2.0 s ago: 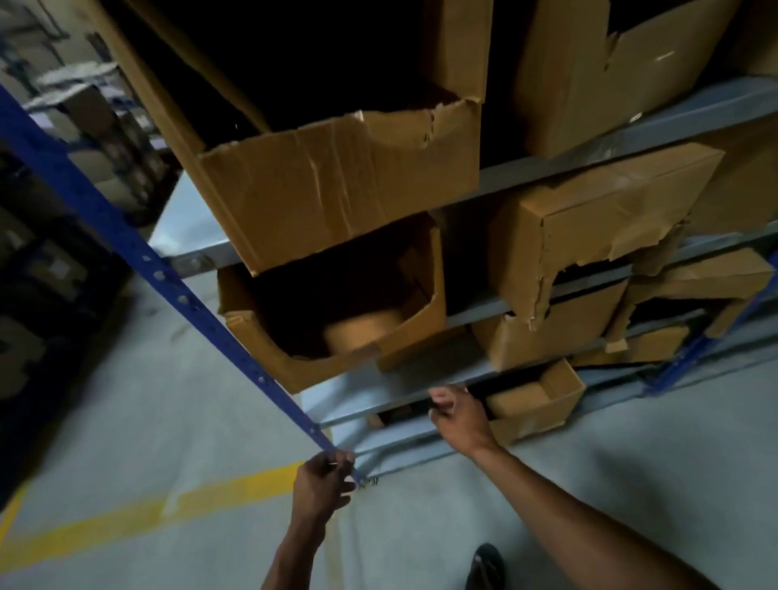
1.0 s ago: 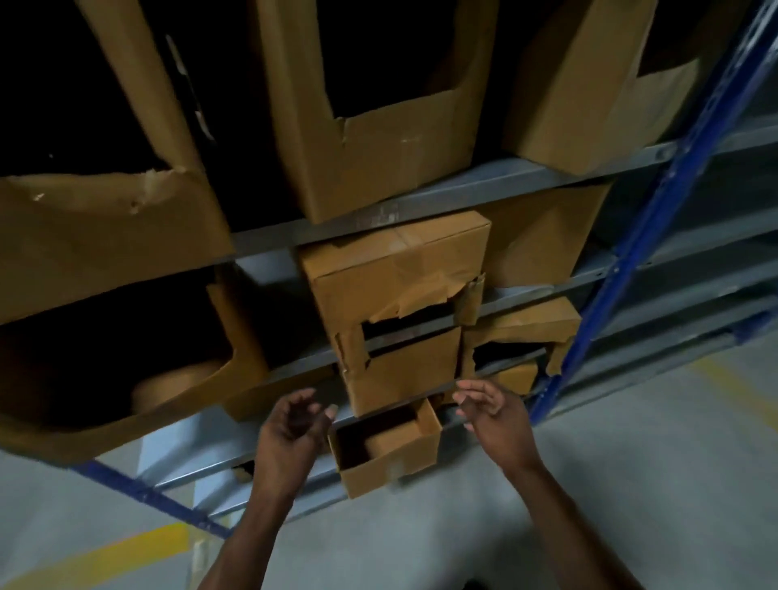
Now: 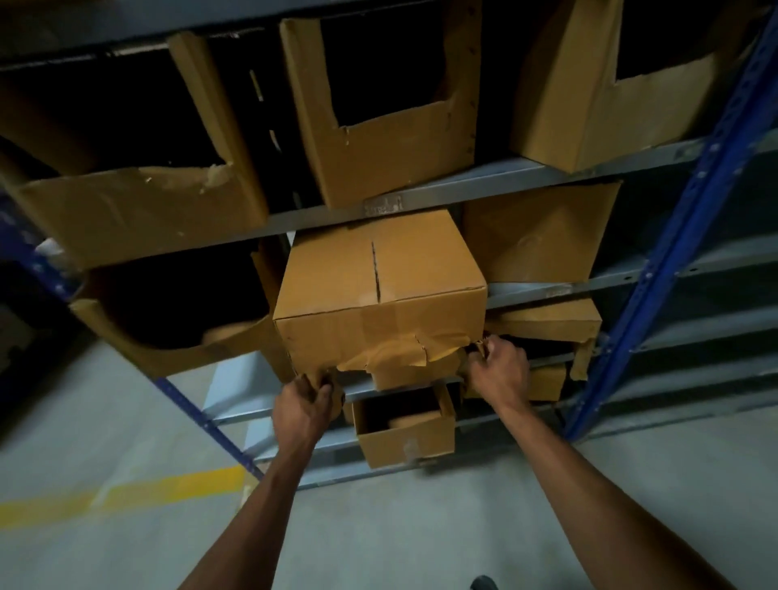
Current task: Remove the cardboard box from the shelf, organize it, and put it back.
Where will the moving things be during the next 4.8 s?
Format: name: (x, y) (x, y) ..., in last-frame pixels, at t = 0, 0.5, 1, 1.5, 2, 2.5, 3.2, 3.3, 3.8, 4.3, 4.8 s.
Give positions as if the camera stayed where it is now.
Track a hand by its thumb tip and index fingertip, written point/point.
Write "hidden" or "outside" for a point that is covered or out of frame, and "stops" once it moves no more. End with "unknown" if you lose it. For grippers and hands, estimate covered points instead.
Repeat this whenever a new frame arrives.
cardboard box with ragged front: (379, 298) (294, 538) outside outside outside outside outside outside (409, 508) (447, 435) (437, 333)
left hand: (326, 386)/(318, 398) outside outside outside unknown
right hand: (475, 357)/(478, 365) outside outside unknown

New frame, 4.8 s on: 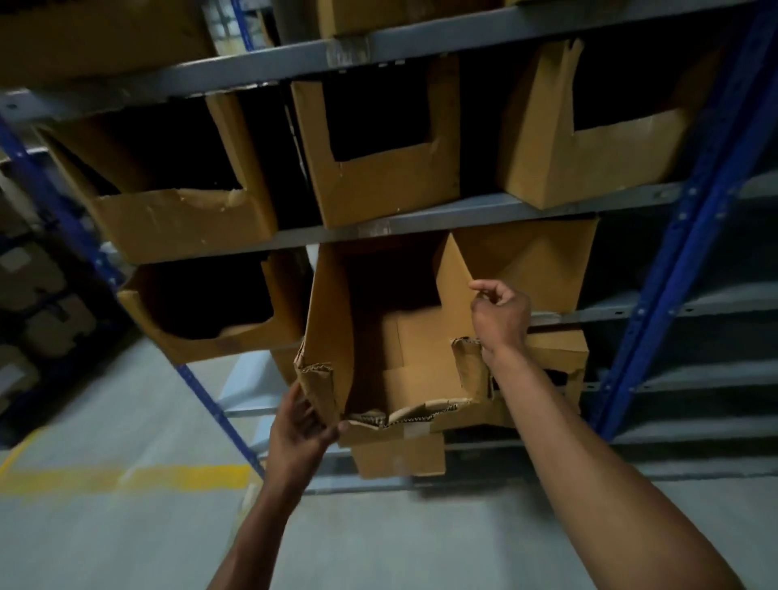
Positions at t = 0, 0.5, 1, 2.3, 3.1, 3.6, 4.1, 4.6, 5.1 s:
cardboard box with ragged front: (391, 341) (365, 291) (370, 282) stops
cardboard box with stapled cutout: (535, 262) (535, 262) (535, 262) (535, 262) (595, 257) (619, 288) (736, 438) outside hidden
left hand: (351, 431)/(315, 382) (327, 328)/(305, 326) (324, 314)/(326, 328) (478, 310)/(455, 290) (498, 271)/(493, 277) (526, 288)/(530, 291) (571, 484)/(550, 440) outside outside
right hand: (474, 303)/(468, 283) (471, 247)/(475, 250) (432, 301)/(431, 308) (591, 304)/(592, 278) (695, 233)/(665, 245) (693, 288)/(676, 272) outside outside outside

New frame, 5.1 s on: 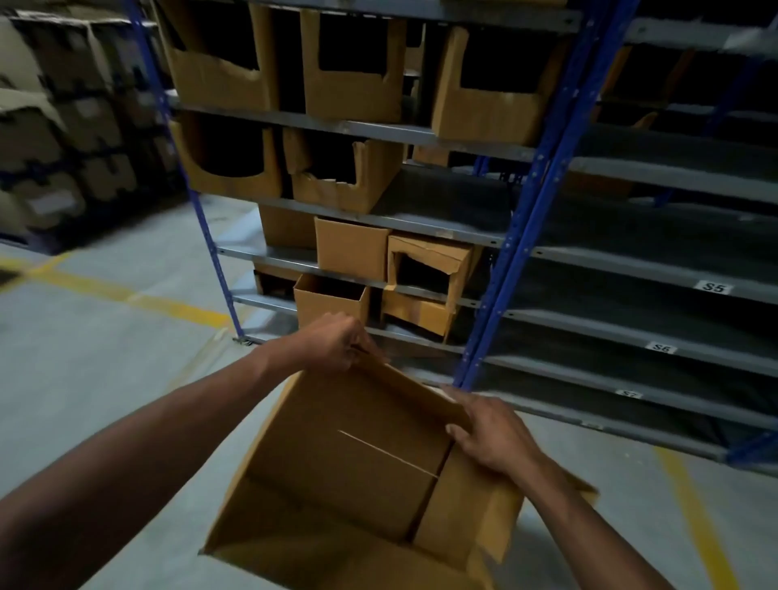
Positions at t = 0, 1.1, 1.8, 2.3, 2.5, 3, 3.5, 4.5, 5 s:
cardboard box with stapled cutout: (383, 480) (402, 358) (431, 249) (425, 221) (440, 206) (460, 195) (463, 185) (456, 205) (456, 205)
left hand: (361, 351)/(380, 349) (323, 391)/(324, 379) (365, 241)/(368, 228) (374, 219)/(377, 206) (398, 202)/(396, 183) (414, 227)/(411, 219) (422, 200)/(419, 198) (396, 266)/(400, 265) (391, 271)/(399, 268)
right hand: (444, 422)/(442, 373) (470, 337)/(484, 317) (500, 298)/(493, 278) (483, 261)/(490, 244) (493, 226)/(498, 214) (540, 181)/(537, 188) (498, 218)/(513, 201) (446, 261)/(445, 267) (452, 262)/(444, 267)

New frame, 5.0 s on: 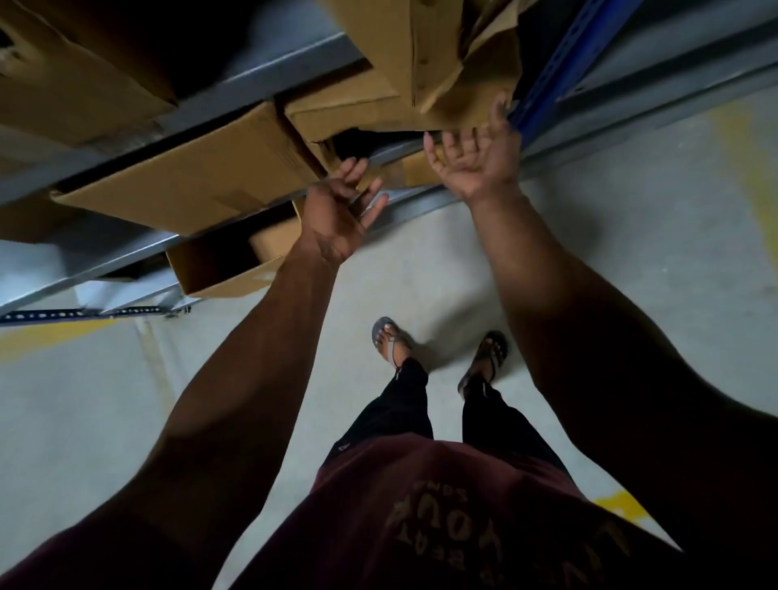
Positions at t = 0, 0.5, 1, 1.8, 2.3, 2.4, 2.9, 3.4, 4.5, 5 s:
cardboard box with notched front: (395, 116) (412, 134) (416, 217) (417, 524) (462, 536) (474, 530) (509, 536) (545, 518) (506, 271) (488, 217)
left hand: (352, 201)/(355, 171) (362, 211)/(391, 215) (445, 383)/(418, 375) outside outside outside outside outside (459, 423)/(437, 392) (460, 329)/(427, 291)
right hand: (486, 96)/(458, 109) (557, 191)/(494, 207) (617, 351)/(544, 365) outside outside outside outside outside (716, 383)/(725, 324) (635, 280)/(645, 230)

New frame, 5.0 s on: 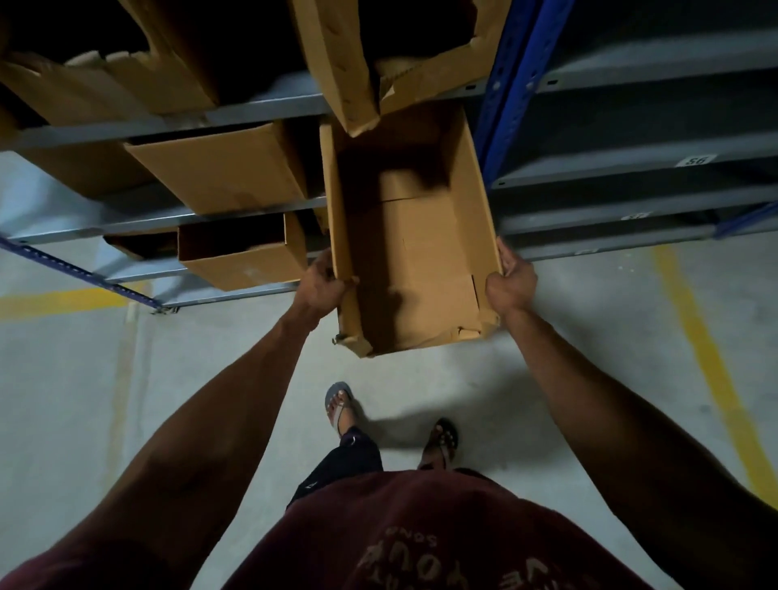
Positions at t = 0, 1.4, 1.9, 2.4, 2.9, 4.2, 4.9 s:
cardboard box with notched front: (411, 237) (407, 170) stops
cardboard box with crumpled corner: (219, 168) (219, 168) (219, 168) (219, 168) (219, 168) (202, 188) (167, 281)
left hand: (354, 279)/(341, 254) (297, 331)/(312, 313) (208, 294)/(212, 285) (122, 236)/(125, 229) (130, 184)/(118, 163) (125, 199)/(128, 211) (136, 383)/(121, 376)
right hand: (484, 273)/(495, 243) (418, 277)/(408, 288) (308, 258)/(302, 265) (230, 214)/(231, 212) (247, 159)/(270, 144) (238, 188)/(251, 193) (212, 392)/(220, 398)

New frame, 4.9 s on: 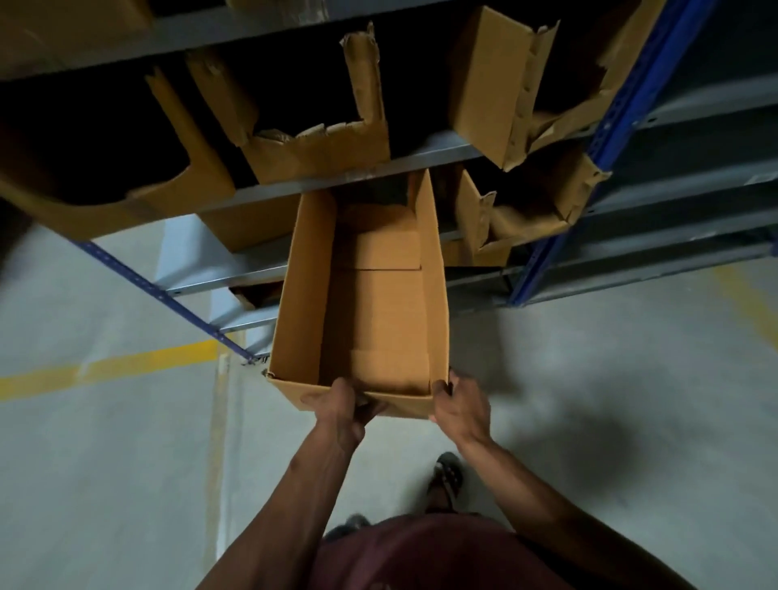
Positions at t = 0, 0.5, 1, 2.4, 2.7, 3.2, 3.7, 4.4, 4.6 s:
cardboard box with crumpled corner: (365, 298) (348, 453) (399, 585) (427, 472) (407, 382) (391, 319) (400, 282) (413, 237) (408, 221)
left hand: (358, 386)/(329, 386) (241, 549)/(224, 500) (163, 583)/(161, 515) (318, 532)/(317, 526) (313, 424)/(318, 421) (313, 372)/(322, 361) (354, 319)/(344, 306) (357, 283)/(362, 283) (352, 250)/(358, 253)
right hand: (438, 384)/(435, 394) (405, 535)/(429, 477) (311, 487)/(270, 405) (546, 518)/(539, 483) (516, 430)/(511, 411) (483, 368)/(488, 346) (482, 298)/(482, 290) (503, 241)/(476, 259) (494, 212)/(470, 228)

